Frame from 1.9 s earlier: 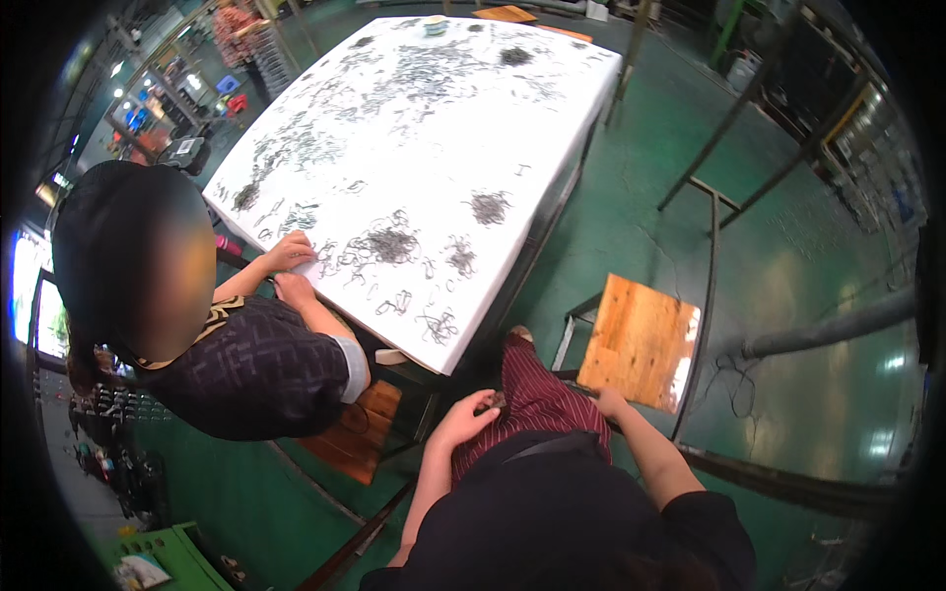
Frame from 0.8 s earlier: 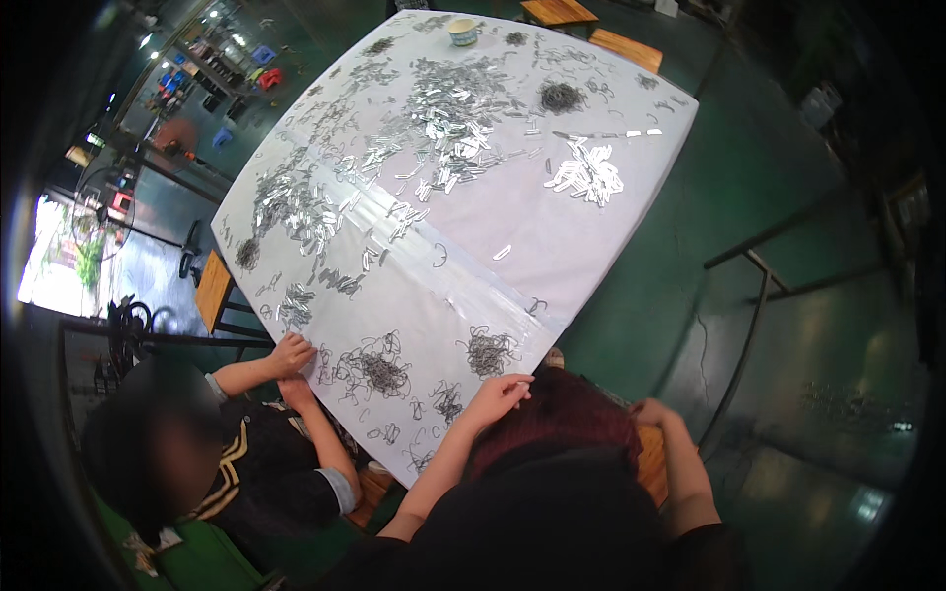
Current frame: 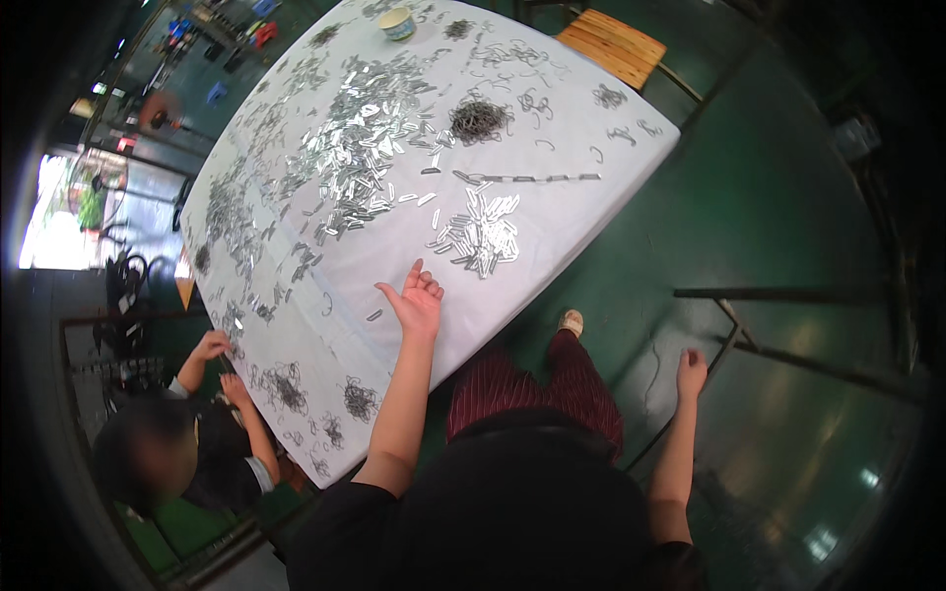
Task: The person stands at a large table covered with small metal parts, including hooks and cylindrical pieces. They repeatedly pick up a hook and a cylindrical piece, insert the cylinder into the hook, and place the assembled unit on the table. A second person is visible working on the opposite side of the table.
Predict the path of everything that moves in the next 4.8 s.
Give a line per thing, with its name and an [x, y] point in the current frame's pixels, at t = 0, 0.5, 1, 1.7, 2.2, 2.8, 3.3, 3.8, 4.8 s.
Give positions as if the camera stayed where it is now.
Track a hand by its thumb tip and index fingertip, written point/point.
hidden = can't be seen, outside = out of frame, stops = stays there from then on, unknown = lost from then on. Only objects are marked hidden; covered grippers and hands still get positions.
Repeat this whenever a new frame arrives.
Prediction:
chain of metal clips and hooks: [529, 179] [534, 181] [538, 193] [526, 184] [532, 187] [515, 167] [455, 97] [496, 110] [567, 50]
curved wire hook: hidden hidden hidden hidden hidden hidden [551, 118] [527, 102] [591, 26]
left hand: [375, 281]/[421, 262] [395, 229]/[415, 218] [438, 204]/[446, 203] [448, 209]/[447, 217] [465, 179]/[458, 195] [452, 149]/[450, 153] [472, 75]/[451, 71] [479, 90]/[465, 88] [476, 180]/[456, 193]
right hand: [684, 352]/[688, 350] [610, 197]/[612, 184] [607, 205]/[618, 201] [595, 185]/[593, 175] [595, 196]/[595, 179] [591, 188]/[596, 183] [550, 116]/[557, 117] [522, 99]/[529, 105] [585, 35]/[596, 20]

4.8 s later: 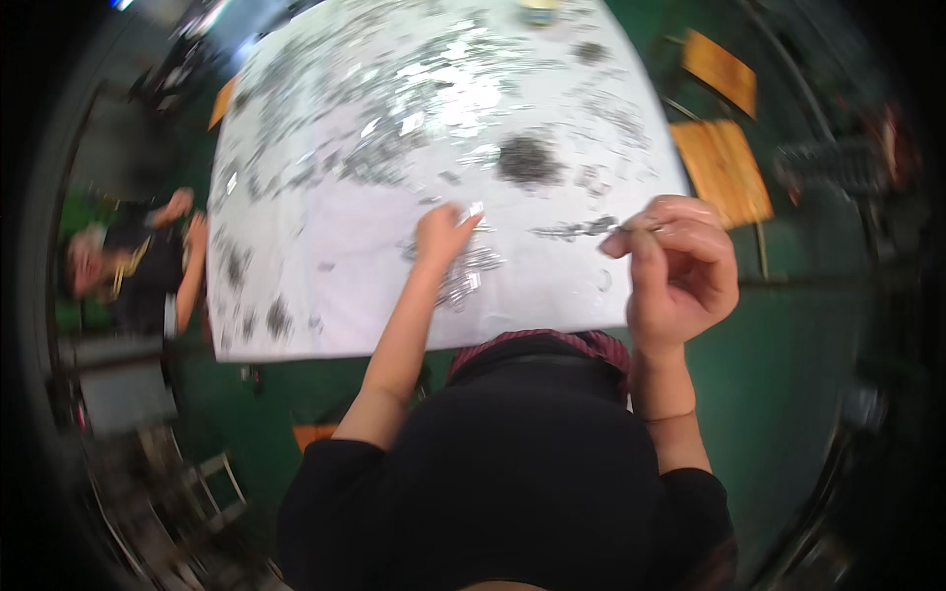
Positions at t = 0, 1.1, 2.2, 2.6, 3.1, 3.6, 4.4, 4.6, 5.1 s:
chain of metal clips and hooks: [588, 229] hidden [562, 397] [569, 376] [563, 380] [543, 387] [550, 368] [545, 366] [535, 375]
tangled clump of wire hooks: hidden hidden hidden hidden [517, 207] [545, 186] [558, 232] [564, 231] [585, 271]
curved wire hook: [639, 228] hidden [574, 400] [577, 374] hidden hidden hidden hidden hidden
silver oblong metal clip: [475, 211] hidden [581, 321] [571, 360] [568, 377] [552, 387] [556, 368] [549, 364] [549, 374]
left hand: [478, 218]/[455, 215] [496, 211]/[493, 207] [572, 327]/[585, 305] [566, 374]/[573, 364] [561, 388]/[565, 380] [550, 394]/[552, 386] [551, 375]/[552, 367] [546, 372]/[545, 369] [547, 378]/[545, 374]
right hand: [623, 231]/[650, 230] [687, 419]/[692, 424] [568, 402]/[578, 407] [572, 380]/[581, 385] [607, 311]/[614, 302] [550, 202]/[552, 178] [571, 217]/[580, 218] [571, 223]/[575, 225] [588, 244]/[591, 248]

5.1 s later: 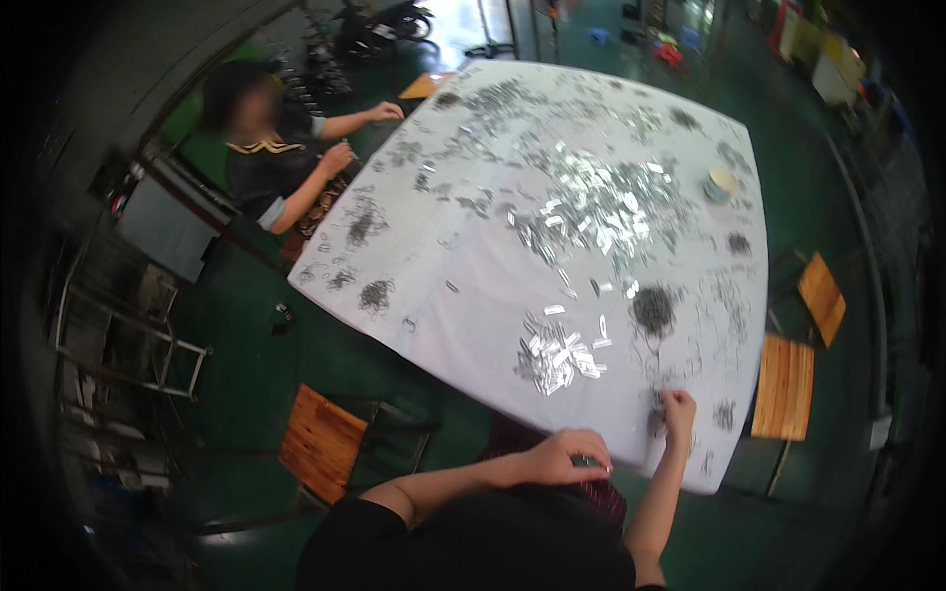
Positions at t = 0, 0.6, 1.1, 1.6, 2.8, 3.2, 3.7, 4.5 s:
chain of metal clips and hooks: [594, 464] [592, 466] [590, 470] [593, 474] [597, 488] [585, 466] [582, 462] [591, 460]
tangled clump of wire hooks: [658, 409] [645, 420] [657, 432] hidden hidden hidden hidden hidden
silver oblong metal clip: [605, 468] [594, 467] [591, 471] [595, 474] [599, 488] [584, 463] [580, 461] hidden
curved wire hook: hidden hidden hidden hidden [646, 380] [599, 472] [592, 460] [598, 468]
left hand: [602, 470]/[602, 467] [588, 468]/[591, 465] [584, 472]/[588, 470] [587, 476]/[591, 473] [593, 493]/[593, 488] [580, 468]/[578, 465] [578, 465]/[577, 459] [596, 367]/[596, 360]
right hand: [663, 392]/[663, 396] [643, 418]/[639, 420] [662, 428]/[661, 432] [663, 377]/[665, 367] [650, 384]/[654, 384] [604, 472]/[607, 474] [589, 467]/[592, 468] [598, 473]/[600, 472]

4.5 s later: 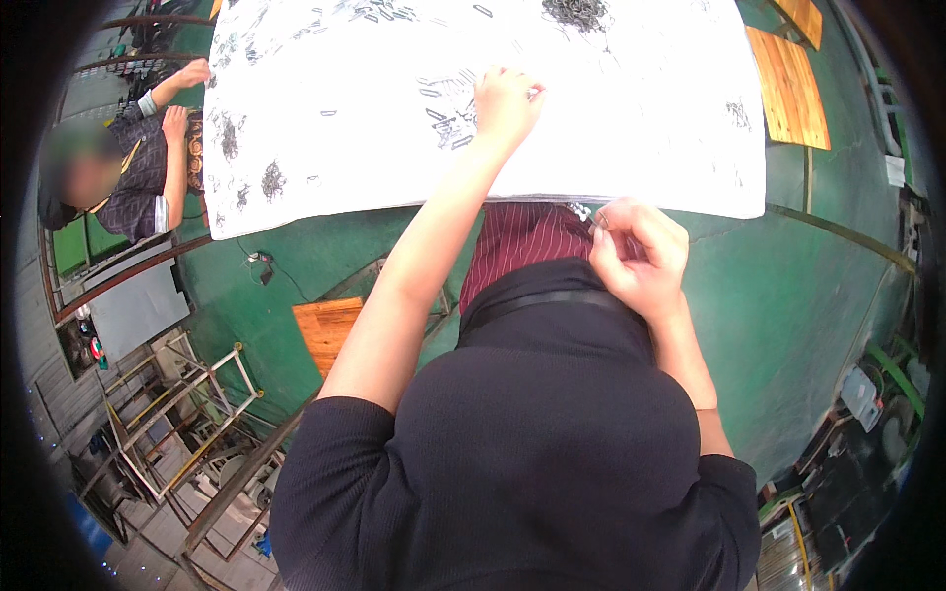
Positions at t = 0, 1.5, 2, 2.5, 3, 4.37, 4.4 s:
chain of metal clips and hooks: [582, 214] [590, 208] [583, 180] [603, 200] [603, 211] [619, 206] [619, 205]
silver oblong metal clip: [532, 93] [589, 206] [577, 177] [601, 198] hidden hidden hidden
curved wire hook: hidden [635, 102] [617, 187] [619, 186] [637, 224] hidden hidden
left hand: [540, 95]/[537, 87] [586, 216]/[577, 215] [575, 190]/[566, 184] [601, 208]/[592, 202] [578, 184]/[558, 141] [605, 203]/[614, 194] [604, 204]/[614, 194]
right hand: [602, 231]/[604, 228] [637, 100]/[642, 102] [632, 180]/[633, 181] [624, 184]/[624, 189] [641, 229]/[649, 231] [618, 209]/[624, 216] [616, 210]/[622, 218]

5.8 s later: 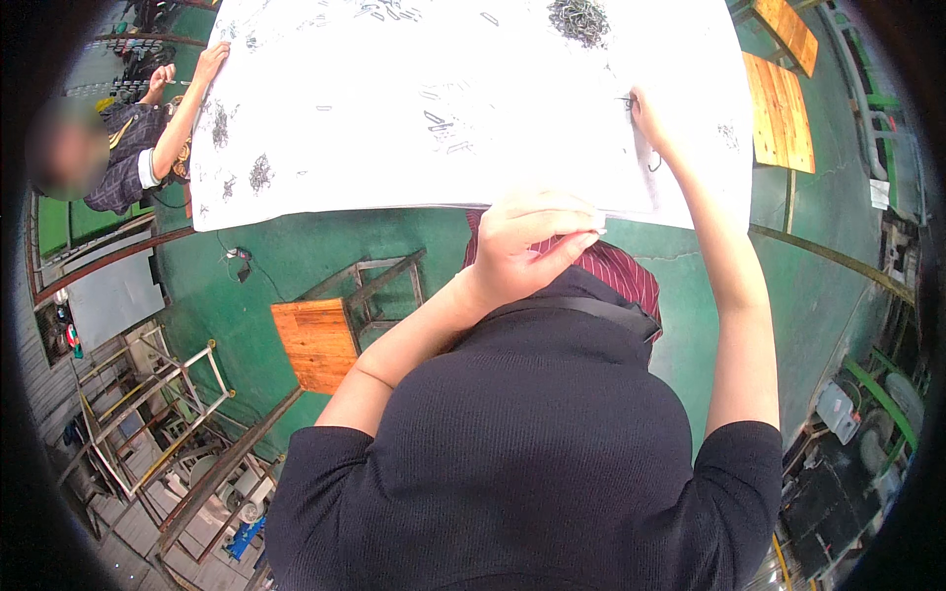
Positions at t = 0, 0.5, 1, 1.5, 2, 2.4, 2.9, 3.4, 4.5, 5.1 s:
chain of metal clips and hooks: [599, 232] [597, 237] [592, 253] [600, 245] [572, 233] [550, 211] [560, 199] [567, 215] [588, 194] [583, 212]
silver oblong metal clip: [600, 230] [606, 237] [594, 251] [602, 244] [574, 232] [553, 209] [560, 196] [564, 207] hidden hidden
curved wire hook: hidden hidden hidden hidden [653, 82] [657, 112] [600, 198] [577, 211] [606, 183] hidden
silver oblong metal clip: hidden hidden hidden hidden hidden hidden hidden hidden [599, 152] [584, 210]
left hand: [587, 232]/[591, 223] [595, 242]/[598, 236] [582, 254]/[590, 250] [587, 243]/[594, 242] [560, 238]/[566, 234] [537, 214]/[542, 212] [546, 204]/[552, 198] [545, 211]/[549, 197] [587, 151]/[590, 144] [576, 209]/[571, 205]
right hand: [648, 91]/[652, 86] [627, 100]/[629, 96] [657, 103]/[664, 105] [694, 151]/[699, 154] [654, 81]/[659, 85] [662, 105]/[664, 105] [609, 188]/[605, 171] [577, 218]/[586, 219] [602, 192]/[614, 183] [632, 165]/[642, 140]

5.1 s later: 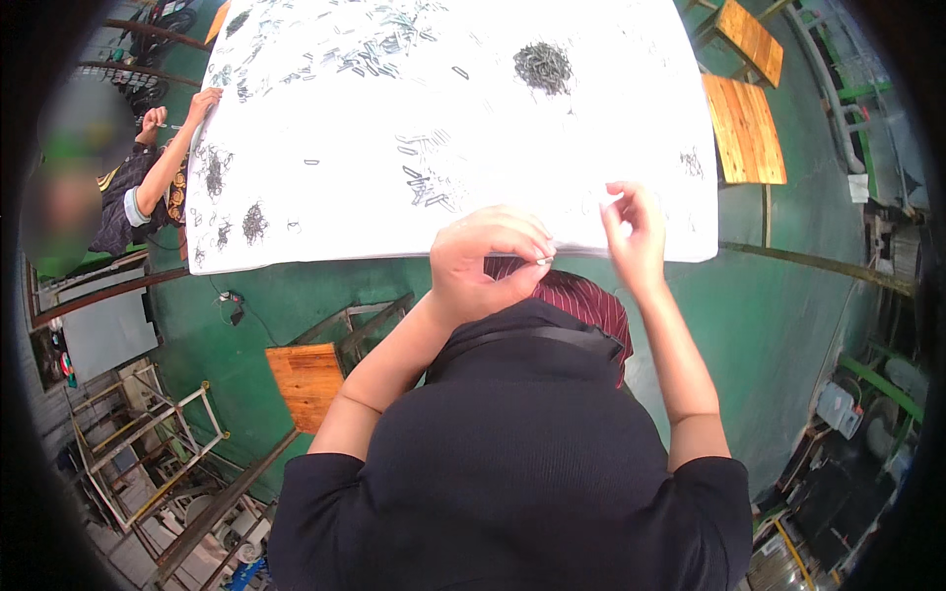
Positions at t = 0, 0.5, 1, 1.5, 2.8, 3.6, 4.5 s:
chain of metal clips and hooks: [544, 262] [521, 251] [538, 250] [564, 258] [563, 267] [557, 261] [555, 257]
silver oblong metal clip: [545, 260] [524, 249] [545, 248] [576, 254] hidden hidden hidden
curved wire hook: hidden [613, 146] [562, 243] [587, 253] [571, 263] [571, 244] [563, 259]
silver oblong metal clip: hidden hidden hidden hidden [497, 169] [564, 225] [555, 242]
left hand: [538, 259]/[532, 257] [517, 257]/[514, 251] [538, 255]/[539, 249] [565, 263]/[566, 255] [500, 178]/[495, 172] [562, 232]/[569, 232] [549, 253]/[555, 250]
right hand: [599, 209]/[608, 184] [618, 156]/[613, 141] [569, 236]/[563, 235] [603, 242]/[598, 265] [572, 261]/[584, 269] [568, 244]/[578, 253] [549, 264]/[571, 268]

